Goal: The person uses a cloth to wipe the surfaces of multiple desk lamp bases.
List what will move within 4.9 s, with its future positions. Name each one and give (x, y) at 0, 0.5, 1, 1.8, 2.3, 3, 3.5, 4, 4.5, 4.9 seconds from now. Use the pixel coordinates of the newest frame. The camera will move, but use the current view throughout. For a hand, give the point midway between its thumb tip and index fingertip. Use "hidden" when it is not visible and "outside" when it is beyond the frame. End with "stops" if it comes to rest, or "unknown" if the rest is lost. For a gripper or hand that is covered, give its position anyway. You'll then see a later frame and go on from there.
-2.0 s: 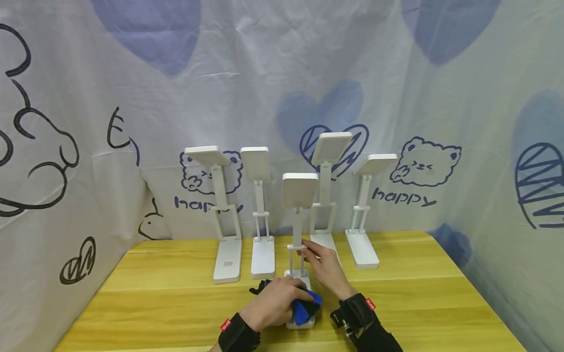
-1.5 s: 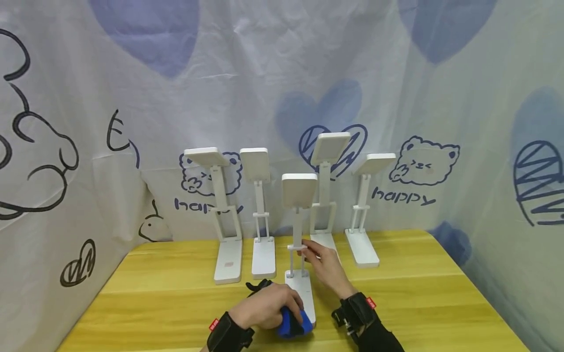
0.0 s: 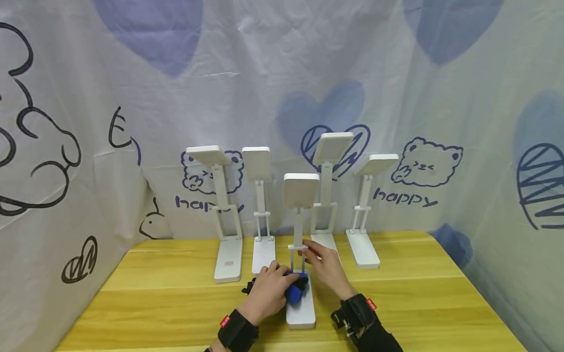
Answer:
blue and black cloth: (293, 288) (303, 296) (303, 312) (281, 311) (281, 293) (296, 290) (300, 295) (302, 306) (299, 320) (283, 318)
left hand: (291, 278) (303, 286) (300, 300) (281, 298) (281, 280) (292, 278) (299, 284) (302, 294) (298, 307) (285, 305)

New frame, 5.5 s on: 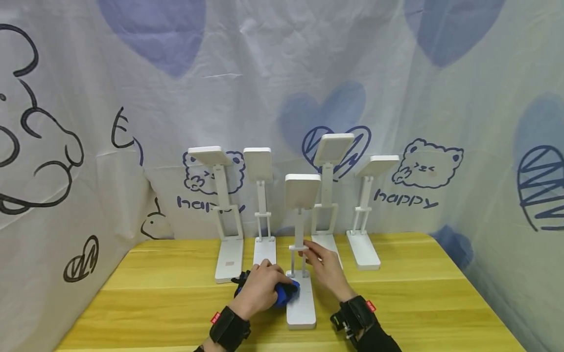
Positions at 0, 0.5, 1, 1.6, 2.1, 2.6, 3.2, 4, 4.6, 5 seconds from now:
blue and black cloth: (282, 292) (295, 289) (303, 294) (303, 305) (300, 315) (285, 312) (290, 290) (303, 307) (286, 327) (270, 318)
left hand: (282, 280) (291, 276) (299, 278) (301, 291) (298, 302) (285, 299) (287, 279) (302, 296) (286, 311) (268, 302)

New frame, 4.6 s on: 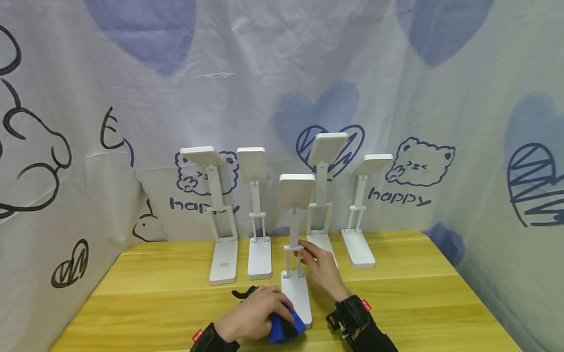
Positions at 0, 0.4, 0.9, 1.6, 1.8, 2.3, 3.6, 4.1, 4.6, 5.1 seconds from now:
blue and black cloth: (282, 328) (266, 319) (253, 303) (254, 304) (254, 303) (254, 305) (257, 307) stops
small white folding desk lamp: (293, 247) (294, 246) (294, 247) (294, 247) (294, 246) (292, 239) (291, 213) stops
left hand: (282, 311) (264, 303) (252, 290) (255, 291) (255, 291) (255, 292) (258, 296) stops
right hand: (297, 243) (296, 242) (294, 265) (283, 308) (284, 306) (284, 296) (282, 259) (282, 251) (308, 215) (308, 211)

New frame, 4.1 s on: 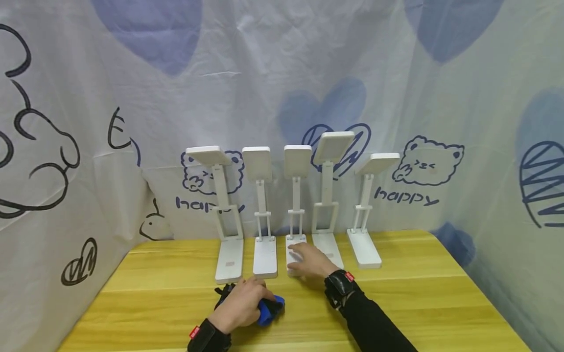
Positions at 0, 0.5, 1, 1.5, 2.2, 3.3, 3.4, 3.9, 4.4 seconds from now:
blue and black cloth: (266, 309) (266, 309) (267, 309) (267, 309) (267, 309) (267, 309) (268, 307) (286, 301) (315, 288)
large white folding desk lamp: (326, 204) (326, 204) (327, 203) (328, 206) (331, 218) (333, 233) (333, 234) (333, 237) (333, 239)
left hand: (266, 298) (265, 298) (266, 297) (265, 296) (266, 296) (266, 296) (268, 295) (285, 287) (310, 276)
right hand: (287, 251) (313, 215) (314, 211) (317, 208) (322, 219) (334, 231) (335, 232) (335, 236) (335, 237)

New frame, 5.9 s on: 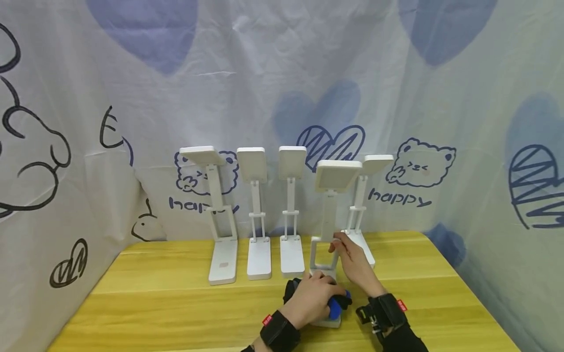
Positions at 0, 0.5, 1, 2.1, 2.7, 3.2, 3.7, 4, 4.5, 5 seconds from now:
blue and black cloth: (332, 304) (328, 316) (311, 314) (320, 285) (329, 294) (331, 311) (320, 321) (313, 311) (313, 292) (323, 286)
left hand: (334, 291) (326, 305) (310, 302) (318, 272) (329, 284) (331, 301) (318, 309) (311, 299) (312, 279) (320, 273)

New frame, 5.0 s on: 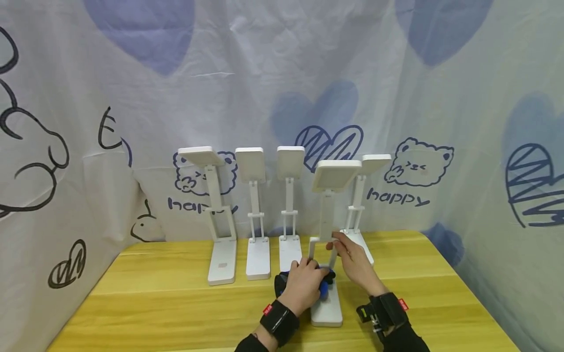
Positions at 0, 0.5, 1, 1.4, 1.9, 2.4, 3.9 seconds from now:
blue and black cloth: (322, 286) (323, 282) (328, 300) (318, 313) (312, 299) (319, 286) (324, 311)
left hand: (319, 273) (323, 272) (330, 292) (317, 302) (313, 286) (317, 274) (323, 301)

